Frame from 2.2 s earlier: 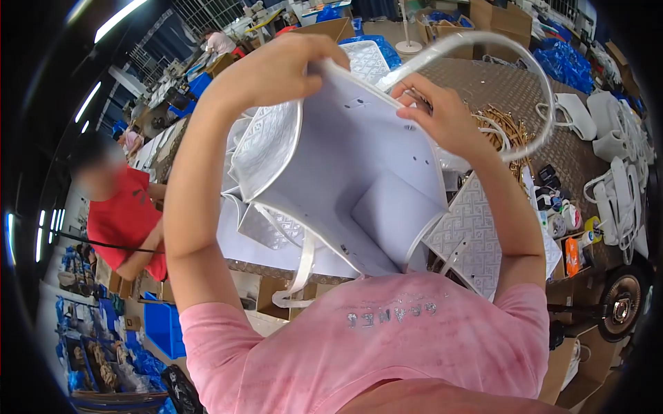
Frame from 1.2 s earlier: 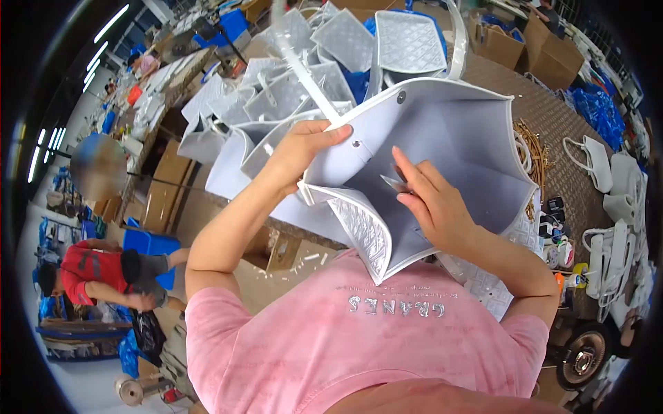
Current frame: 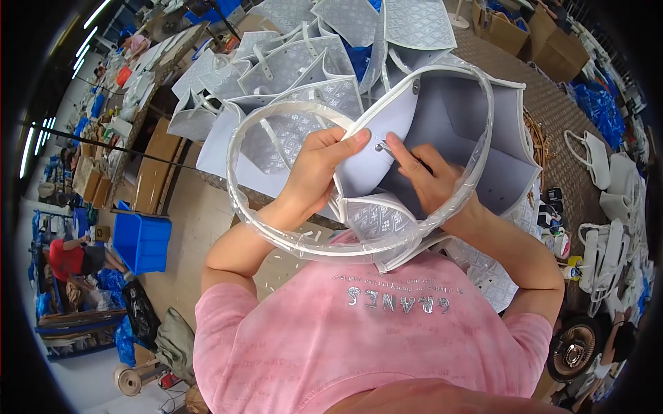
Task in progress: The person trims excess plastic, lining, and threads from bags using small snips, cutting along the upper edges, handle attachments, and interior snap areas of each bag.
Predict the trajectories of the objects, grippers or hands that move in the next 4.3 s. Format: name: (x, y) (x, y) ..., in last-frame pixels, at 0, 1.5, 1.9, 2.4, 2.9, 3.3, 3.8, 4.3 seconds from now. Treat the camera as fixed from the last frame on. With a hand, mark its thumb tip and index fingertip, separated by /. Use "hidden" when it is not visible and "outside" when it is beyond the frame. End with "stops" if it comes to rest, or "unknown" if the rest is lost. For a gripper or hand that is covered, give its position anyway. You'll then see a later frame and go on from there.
white patterned tote bag: (435, 160) (390, 146) (397, 182) (391, 151) (414, 166) (414, 159) (414, 165) (410, 165)
small metal thread snips: (394, 152) (506, 88) (497, 104) (501, 126) (445, 143) (438, 148) (433, 145) (440, 144)
left hand: (362, 133)/(377, 142) (320, 57)/(319, 60) (424, 102)/(420, 63) (424, 53)/(406, 57) (398, 96)/(392, 119) (398, 105)/(403, 125) (393, 109)/(400, 127) (394, 111)/(394, 134)
right hand: (410, 173)/(392, 141) (483, 104)/(506, 99) (472, 123)/(499, 113) (479, 128)/(482, 117) (452, 160)/(450, 116) (439, 162)/(445, 141) (440, 162)/(437, 138) (448, 164)/(431, 138)

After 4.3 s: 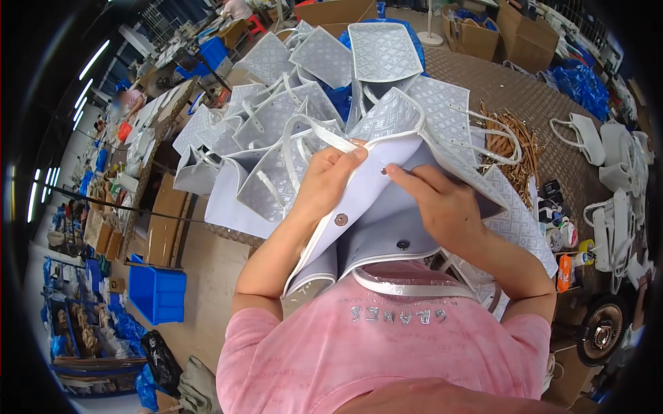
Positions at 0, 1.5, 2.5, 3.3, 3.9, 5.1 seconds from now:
white patterned tote bag: (385, 197) (403, 160) (486, 167) (439, 159) (402, 178) (403, 176)
small metal thread snips: (407, 173) (520, 130) (512, 249) (447, 224) (413, 212) (400, 228)
left hand: (363, 151)/(367, 172) (321, 171)/(315, 198) (409, 151)/(401, 151) (383, 201)/(377, 202) (378, 230)/(379, 215) (377, 223)/(382, 213)
right hand: (419, 188)/(398, 169) (487, 121)/(504, 132) (505, 258)/(508, 254) (426, 256)/(424, 251) (406, 230)/(409, 228) (419, 233)/(394, 219)

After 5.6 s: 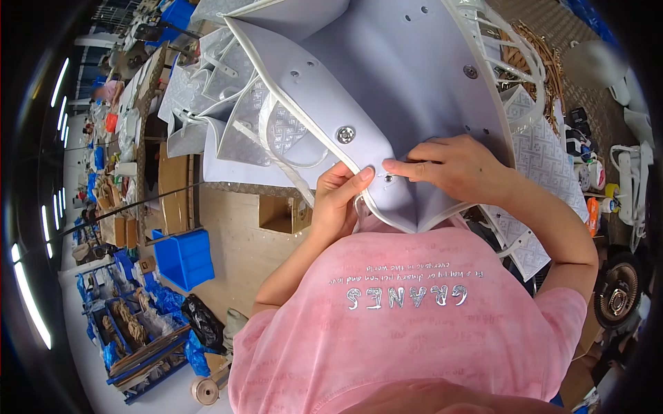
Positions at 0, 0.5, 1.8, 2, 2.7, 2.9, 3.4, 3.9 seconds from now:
white patterned tote bag: (388, 103) (390, 102) (402, 87) (397, 89) (394, 94) (394, 93) stops
small metal thread snips: (404, 173) (405, 170) (409, 175) (410, 176) (412, 168) (410, 168) (416, 167) (428, 169)
right hand: (428, 174)/(391, 168) (428, 175)/(389, 171) (433, 179)/(395, 157) (431, 179)/(394, 169) (427, 178)/(391, 171) (424, 180)/(388, 173) (433, 176)/(390, 174) (419, 197)/(398, 163)

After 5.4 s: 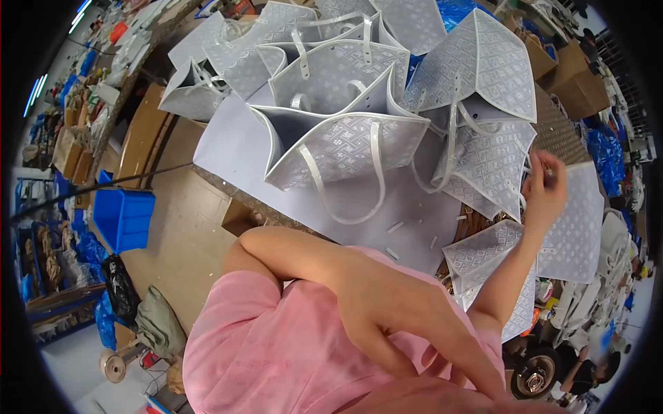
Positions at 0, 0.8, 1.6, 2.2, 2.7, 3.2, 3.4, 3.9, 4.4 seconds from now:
small metal thread snips: (547, 174) (601, 110) (584, 312) hidden hidden (507, 285) (471, 304) (525, 294) (523, 288)
white patterned tote bag: (482, 70) (501, 62) (541, 192) stops
white patterned tote bag: (200, 43) (200, 43) (200, 43) outside outside (363, 99) (355, 115) outside outside
left hand: (416, 386)/(487, 394) (415, 192)/(430, 196) (328, 21)/(337, 18) outside (303, 59)/(294, 52) (375, 215)/(375, 207) (386, 221)/(388, 210) (480, 252)/(509, 235) (502, 266)/(516, 258)
right hand: (540, 159)/(542, 157) (574, 91)/(579, 91) (586, 303)/(585, 299) (563, 295)/(559, 292) (568, 211)/(563, 203) (459, 308)/(527, 208) (421, 284)/(485, 259) (506, 275)/(521, 257) (525, 301)/(535, 269)

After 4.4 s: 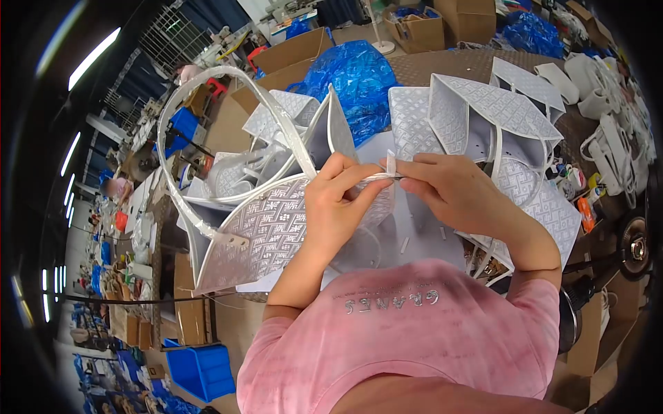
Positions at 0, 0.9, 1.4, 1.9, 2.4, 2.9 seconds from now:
small metal thread snips: (399, 178) (439, 150) (384, 176) (386, 178) (403, 168) (383, 193)
left hand: (384, 184)/(380, 171) (346, 164)/(349, 156) (340, 167)/(341, 154) (342, 163)/(346, 158) (352, 192)/(331, 183) (363, 220)/(340, 214)
right hand: (411, 183)/(392, 161) (419, 151)/(414, 151) (381, 159)/(384, 169) (379, 160)/(384, 171) (386, 179)/(373, 153) (381, 211)/(375, 199)

